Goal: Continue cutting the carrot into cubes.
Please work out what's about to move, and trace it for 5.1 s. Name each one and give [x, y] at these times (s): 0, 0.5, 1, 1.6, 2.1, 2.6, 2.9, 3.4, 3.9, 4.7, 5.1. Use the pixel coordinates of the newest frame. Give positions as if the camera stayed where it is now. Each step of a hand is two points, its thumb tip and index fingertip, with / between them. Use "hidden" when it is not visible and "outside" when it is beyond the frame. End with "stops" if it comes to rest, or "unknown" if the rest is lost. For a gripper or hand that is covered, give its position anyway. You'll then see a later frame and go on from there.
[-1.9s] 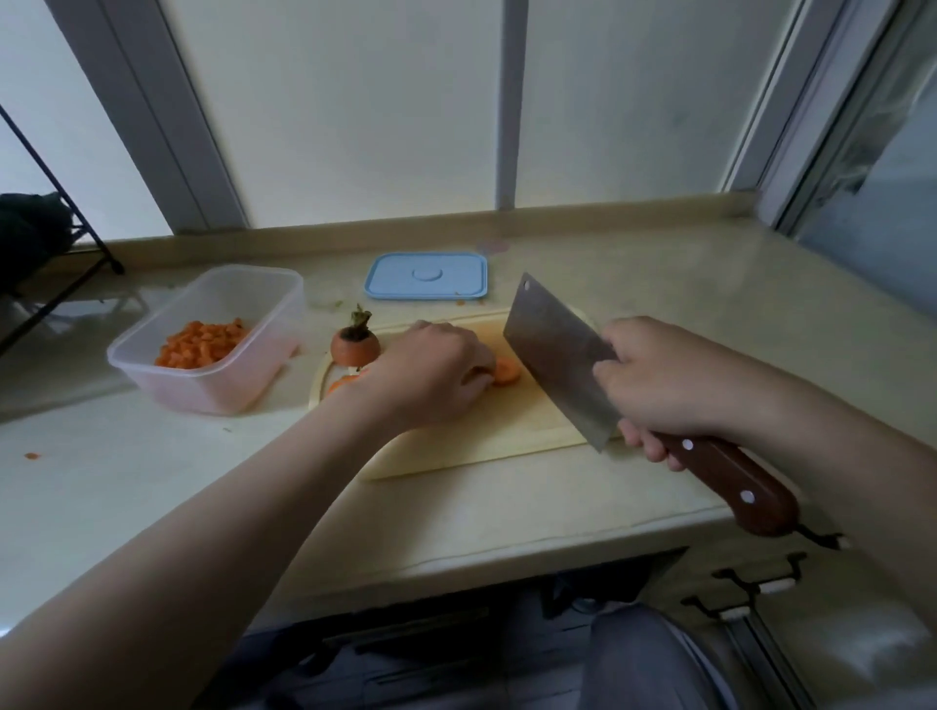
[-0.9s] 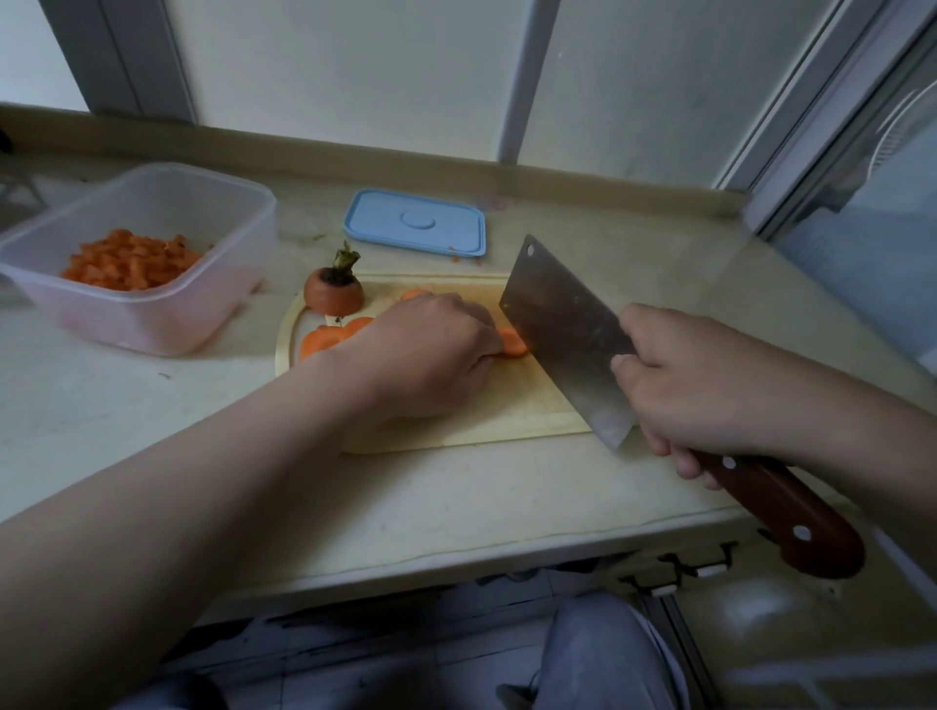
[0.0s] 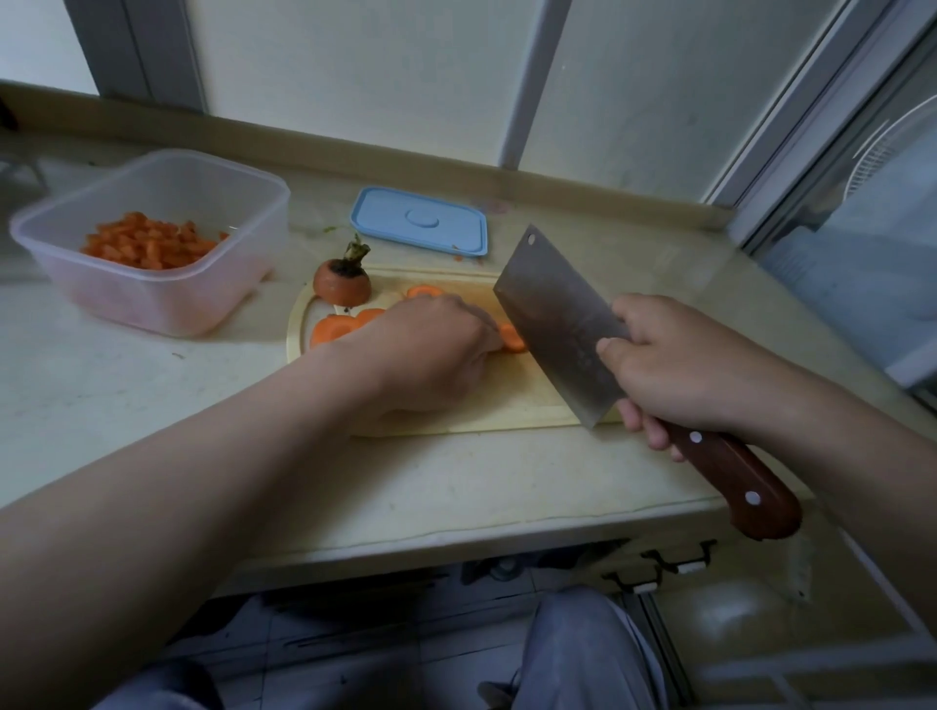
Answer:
steel cleaver with wooden handle: [586, 344] [566, 345] [565, 327] [557, 339] [573, 306] [608, 313] [616, 313] stops
left hand: [481, 349]/[500, 348] [478, 348]/[510, 348] [470, 343]/[497, 347] [468, 348]/[507, 345] [469, 352]/[495, 349] [481, 329]/[494, 314] [491, 331]/[537, 322] [514, 338]/[520, 335] [501, 356]/[512, 308] [518, 260]/[525, 265] [523, 255]/[556, 275]
right hand: [603, 335]/[598, 341] [582, 351]/[580, 358] [585, 325]/[579, 326] [574, 341]/[573, 354] [595, 311]/[577, 318] [621, 321]/[628, 335] [624, 322]/[633, 332] [627, 323]/[634, 329] [627, 323]/[636, 332] [628, 323]/[634, 330] [627, 322]/[615, 324]

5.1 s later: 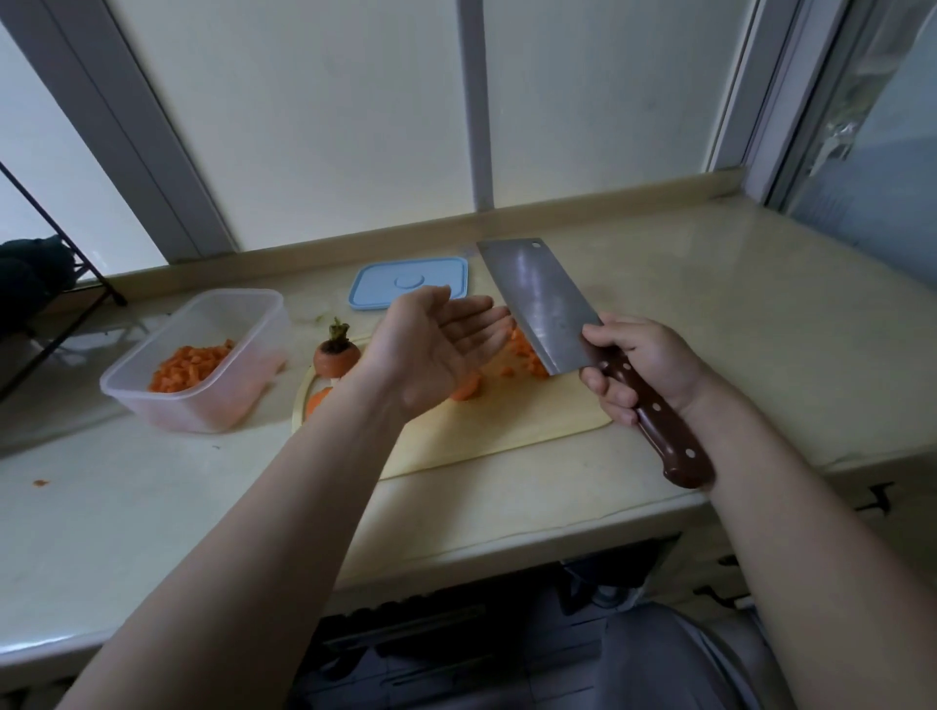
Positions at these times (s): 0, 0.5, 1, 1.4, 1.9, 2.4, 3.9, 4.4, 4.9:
steel cleaver with wooden handle: [565, 326] [564, 327] [565, 325] [564, 325] [569, 324] [567, 324] [506, 373] [510, 371] [510, 361]
round carrot slice: [466, 385] [458, 384] [460, 388] [463, 392] [463, 392] hidden [441, 380] [445, 382] [441, 388]
left hand: [457, 300]/[496, 307] [447, 400]/[463, 368] [521, 384]/[494, 352] [484, 365]/[491, 360] [522, 354]/[526, 352] [503, 361]/[503, 367] [469, 377]/[467, 369] [470, 383]/[466, 379] [462, 384]/[470, 375]
right hand: [579, 331]/[568, 336] [581, 332]/[583, 338] [580, 330]/[575, 334] [580, 331]/[577, 338] [580, 331]/[573, 337] [580, 330]/[576, 336] [529, 377]/[513, 367] [529, 373]/[511, 358] [537, 367]/[516, 355]

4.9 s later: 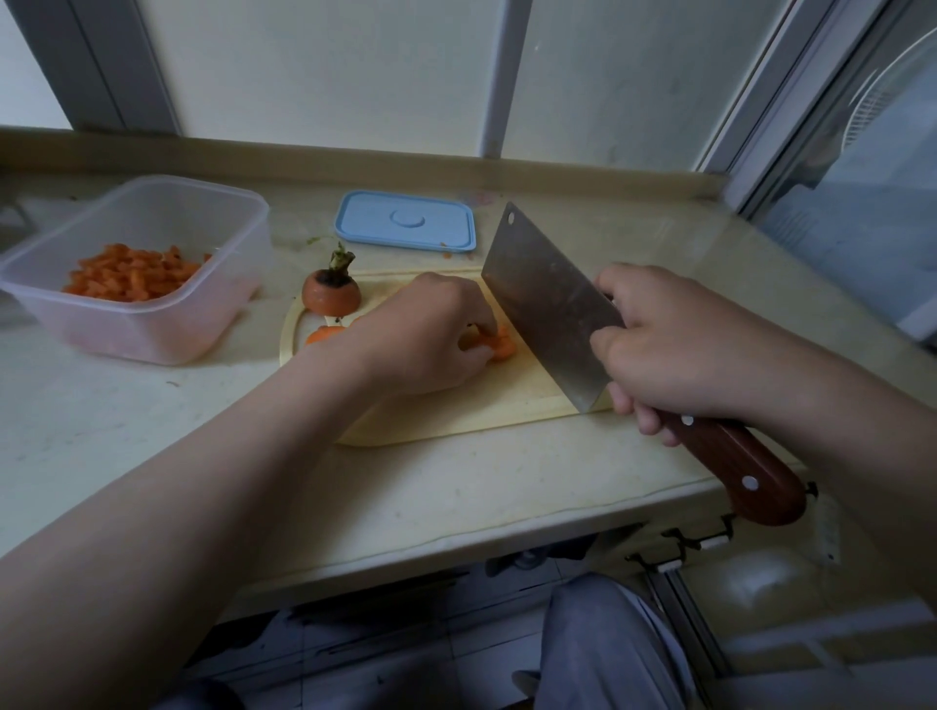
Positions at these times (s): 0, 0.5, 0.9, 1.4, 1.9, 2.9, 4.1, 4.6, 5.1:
steel cleaver with wooden handle: [571, 325] [558, 335] [522, 323] [557, 325] [547, 331] [511, 316] [505, 321] [547, 324] [568, 313]
left hand: [494, 344]/[498, 334] [485, 347]/[499, 350] [488, 347]/[492, 354] [482, 349]/[483, 345] [476, 345]/[474, 348] [484, 348]/[478, 353] [472, 350]/[472, 354] [461, 330]/[444, 343] [490, 335]/[498, 317]
right hand: [605, 335]/[577, 319] [593, 345]/[568, 335] [558, 340]/[545, 331] [585, 333]/[560, 300] [578, 341]/[565, 330] [552, 334]/[536, 333] [546, 342]/[528, 340] [575, 325]/[551, 306] [597, 323]/[573, 320]

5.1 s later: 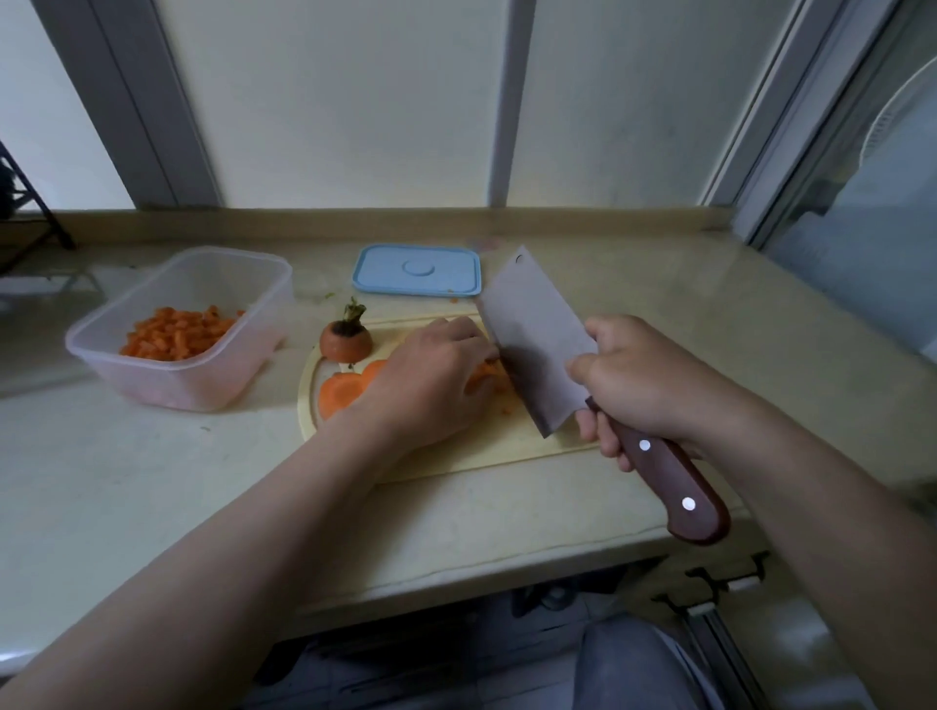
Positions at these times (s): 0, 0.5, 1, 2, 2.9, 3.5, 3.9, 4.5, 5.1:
steel cleaver with wooden handle: [555, 356] [604, 339] [520, 401] [581, 353] [560, 380] [563, 377] [570, 391] [582, 399] [578, 402]
small round carrot slice: hidden [443, 346] [443, 346] [447, 337] [502, 377] stops
left hand: [488, 377]/[495, 359] [461, 342]/[471, 338] [366, 359]/[388, 347] [446, 336]/[444, 317] [494, 386]/[491, 396] [490, 413]/[486, 408] stops
right hand: [583, 364]/[560, 363] [631, 353]/[602, 347] [556, 427]/[538, 425] [610, 368]/[581, 365] [588, 393]/[589, 385] [588, 386]/[579, 375] [591, 391]/[584, 390] [605, 399]/[600, 402] [598, 399]/[600, 407]

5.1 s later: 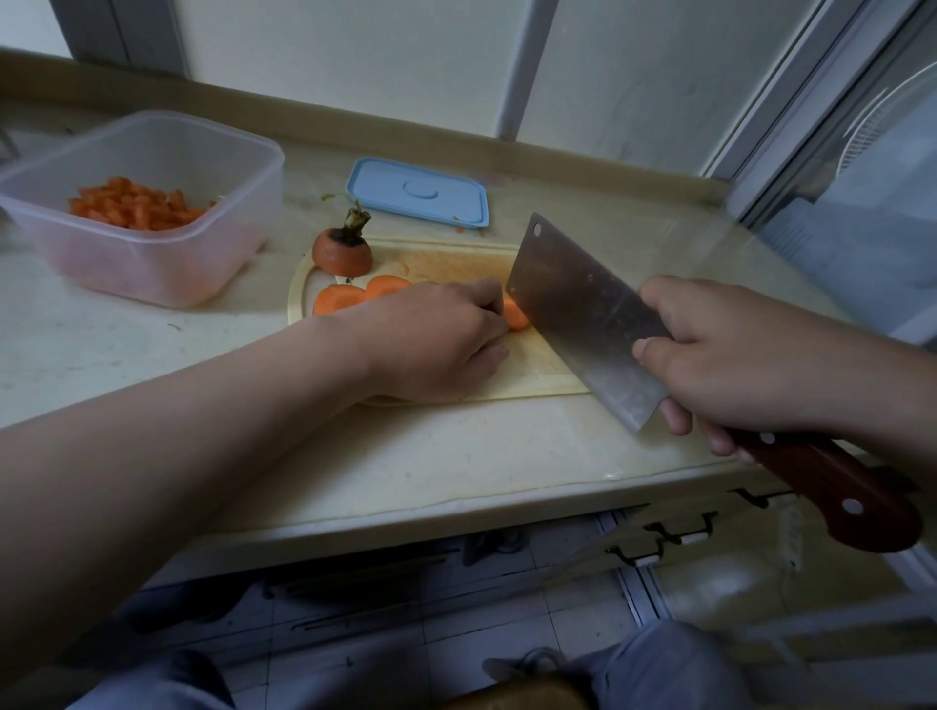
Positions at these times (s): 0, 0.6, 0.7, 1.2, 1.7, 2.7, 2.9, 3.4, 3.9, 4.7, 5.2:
steel cleaver with wooden handle: [612, 337] [614, 336] [615, 334] [614, 335] [569, 296] [596, 330] [597, 330] [600, 334] [558, 295] [582, 332] [537, 306]
left hand: [515, 344]/[500, 338] [512, 345]/[498, 340] [515, 343]/[498, 340] [513, 342]/[498, 339] [514, 343]/[497, 338] [511, 340]/[494, 340] [510, 339]/[492, 342] [512, 339]/[496, 343] [507, 340]/[488, 341] [503, 333]/[487, 340] [495, 334]/[485, 340]
right hand: [635, 334]/[636, 343] [643, 336]/[635, 340] [642, 335]/[633, 337] [639, 338]/[638, 346] [594, 301]/[581, 291] [629, 332]/[607, 328] [630, 330]/[606, 328] [632, 333]/[613, 324] [581, 297]/[570, 295] [614, 336]/[593, 325] [575, 324]/[565, 333]

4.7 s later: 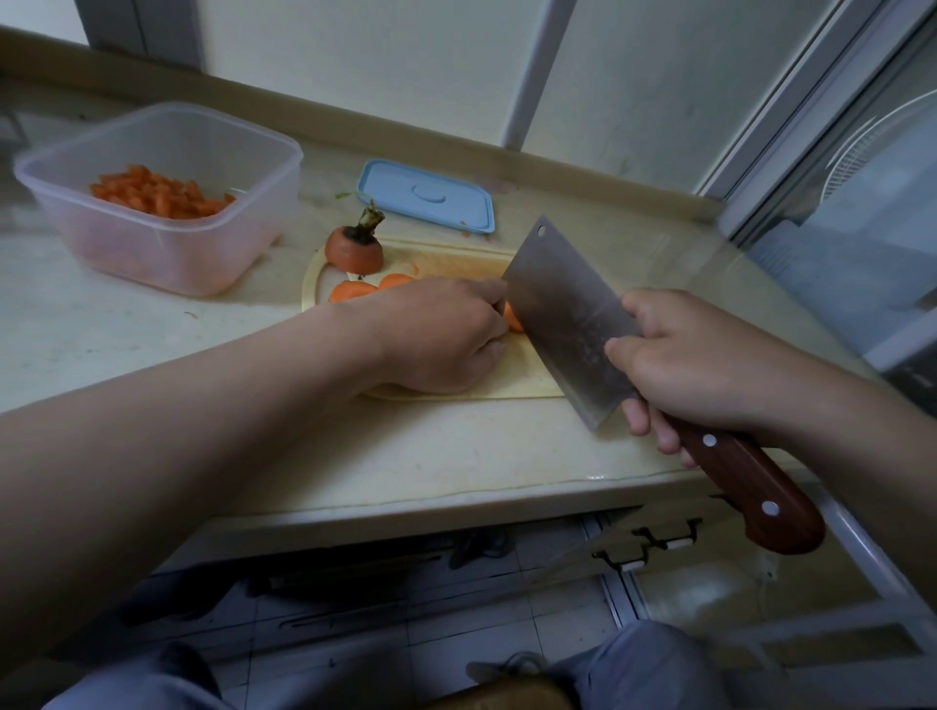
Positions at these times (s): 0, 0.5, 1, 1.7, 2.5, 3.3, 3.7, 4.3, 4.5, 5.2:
steel cleaver with wooden handle: [587, 337] [544, 311] [567, 325] [566, 298] [604, 295] [651, 296] [666, 304] [681, 314] [675, 312] [666, 307]
left hand: [511, 335]/[493, 342] [504, 335]/[491, 341] [487, 323]/[500, 322] [482, 321]/[477, 329] [513, 218]/[554, 245] [566, 275]/[585, 271] [586, 287]/[603, 281] [547, 255]/[570, 255] [519, 276]/[546, 290] [514, 312]/[536, 312]
right hand: [618, 341]/[598, 330] [581, 329]/[570, 337] [599, 333]/[581, 329] [597, 310]/[574, 308] [618, 302]/[612, 306] [659, 310]/[670, 318] [674, 315]/[675, 321] [693, 323]/[690, 329] [686, 324]/[680, 328] [682, 317]/[669, 316]

